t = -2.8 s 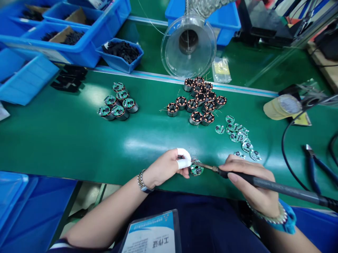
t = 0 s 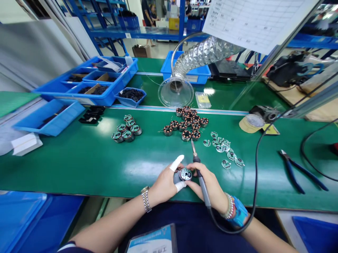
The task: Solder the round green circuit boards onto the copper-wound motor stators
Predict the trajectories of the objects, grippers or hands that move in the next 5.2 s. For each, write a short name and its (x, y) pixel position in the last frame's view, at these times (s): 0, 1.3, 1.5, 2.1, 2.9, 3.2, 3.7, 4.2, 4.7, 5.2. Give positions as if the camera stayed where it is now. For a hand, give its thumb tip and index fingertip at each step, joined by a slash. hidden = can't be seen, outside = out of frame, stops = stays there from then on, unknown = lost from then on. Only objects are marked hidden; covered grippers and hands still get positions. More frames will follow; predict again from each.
left hand: (186, 183)/(184, 156) (180, 183)/(183, 183) (179, 183)/(182, 181) (177, 183)/(181, 179) (181, 181)/(182, 184) (181, 183)/(182, 185) (178, 183)/(181, 179) (181, 181)/(182, 179) (179, 181)/(180, 180) (182, 180)/(177, 170)

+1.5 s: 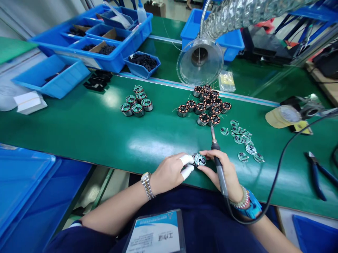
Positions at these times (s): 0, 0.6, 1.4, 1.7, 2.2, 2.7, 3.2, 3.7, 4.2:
left hand: (191, 167)/(193, 165) (189, 167)/(192, 163) (193, 166)/(195, 169) (193, 168)/(193, 170) (191, 167)/(195, 163) (193, 165)/(194, 164) (191, 165)/(192, 164) (194, 164)/(189, 154) (191, 163)/(194, 153)

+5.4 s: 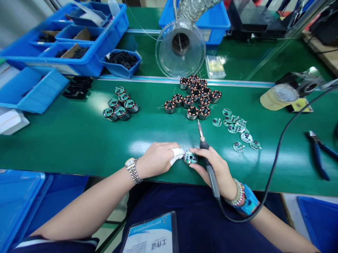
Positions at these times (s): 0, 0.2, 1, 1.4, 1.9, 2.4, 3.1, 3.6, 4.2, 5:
soldering iron: (209, 166) (209, 166) (209, 166) (209, 166) (209, 166) (209, 166) (211, 167) (233, 144) (217, 163) (252, 155)
stator topped with green circuit board: (190, 158) (191, 158) (190, 158) (190, 158) (190, 157) (191, 158) (192, 158) (158, 134) (131, 116) (131, 116)
copper-wound motor stator: (204, 112) (204, 112) (204, 112) (204, 112) (204, 112) (204, 112) (204, 112) (204, 112) (198, 150) (195, 165)
left hand: (177, 155)/(180, 156) (181, 157)/(179, 160) (181, 157)/(182, 156) (181, 157)/(182, 155) (182, 157)/(180, 161) (176, 161)/(184, 154) (181, 166)/(185, 151) (162, 141)/(156, 118) (177, 162)/(176, 148) (189, 174)/(194, 173)
right hand: (193, 165)/(193, 151) (193, 165)/(193, 152) (193, 165)/(192, 153) (193, 165)/(192, 153) (193, 165)/(192, 153) (193, 165)/(192, 153) (195, 165)/(195, 153) (215, 143)/(220, 128) (206, 158)/(201, 151) (241, 152)/(241, 141)

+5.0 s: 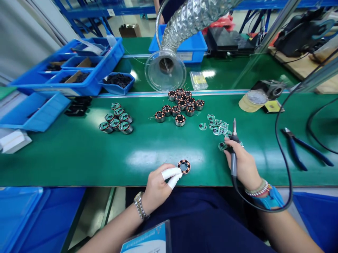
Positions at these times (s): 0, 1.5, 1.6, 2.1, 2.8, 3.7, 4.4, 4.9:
soldering iron: (234, 153) (227, 168) (221, 173) (209, 172) (206, 177) (200, 176) (220, 184) (226, 196)
copper-wound motor stator: (184, 167) (187, 171) (188, 171) (188, 170) (188, 171) (186, 173) (188, 172) (189, 172)
round green circuit board: (223, 146) (210, 162) (204, 165) (193, 167) (191, 170) (187, 173) (189, 171) (190, 171)
left hand: (179, 175)/(182, 173) (189, 180)/(188, 164) (192, 179)/(187, 163) (184, 186)/(184, 185) (173, 179)/(176, 174) (186, 170)/(184, 172) (185, 170)/(183, 171) (183, 171)/(183, 172)
right hand: (225, 152)/(224, 141) (209, 167)/(211, 155) (203, 171)/(206, 159) (194, 173)/(194, 162) (190, 176)/(190, 166) (190, 170)/(182, 165) (207, 181)/(200, 166) (211, 187)/(199, 182)

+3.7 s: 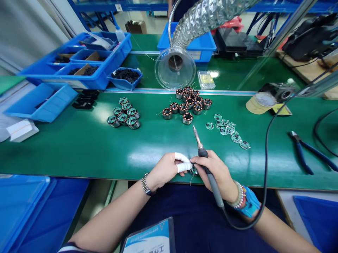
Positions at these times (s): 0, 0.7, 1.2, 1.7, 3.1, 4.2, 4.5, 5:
soldering iron: (209, 173) (231, 181) (238, 192) (235, 193) (235, 179) (210, 169) stops
left hand: (194, 167)/(191, 169) (191, 167)/(190, 168) (190, 167)/(190, 169) (190, 167)/(190, 169) (190, 167)/(191, 168) (189, 169)/(190, 169) (189, 168)/(190, 168) (185, 166)/(187, 168)
right hand: (198, 167)/(191, 162) (216, 178)/(211, 162) (221, 183)/(210, 178) (220, 184)/(208, 178) (219, 178)/(215, 164) (197, 170)/(193, 157) (198, 169)/(192, 157) (198, 171)/(195, 157)

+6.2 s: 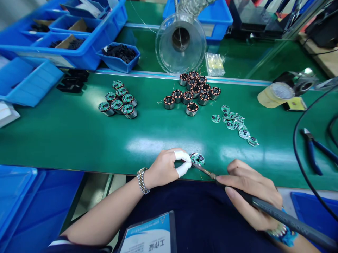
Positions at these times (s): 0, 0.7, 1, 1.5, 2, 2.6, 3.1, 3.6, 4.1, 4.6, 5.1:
soldering iron: (251, 200) (228, 172) (217, 169) (217, 171) (211, 163) (239, 175) (251, 180) (250, 181) (220, 173) (218, 170) (216, 171)
left hand: (188, 164)/(190, 167) (188, 164)/(191, 167) (185, 161)/(188, 159) (193, 169)/(193, 172) (194, 162)/(190, 164) (193, 160)/(189, 162) (192, 160)/(190, 163) (192, 160)/(190, 162) (192, 160)/(190, 162) (194, 159)/(192, 159) (192, 161)/(189, 164)
right hand: (228, 188)/(216, 181) (211, 168)/(204, 161) (203, 168)/(196, 157) (200, 171)/(198, 157) (197, 159)/(194, 152) (217, 166)/(213, 154) (227, 174)/(216, 169) (228, 174)/(217, 169) (199, 174)/(203, 157) (202, 167)/(200, 153) (200, 167)/(200, 155)

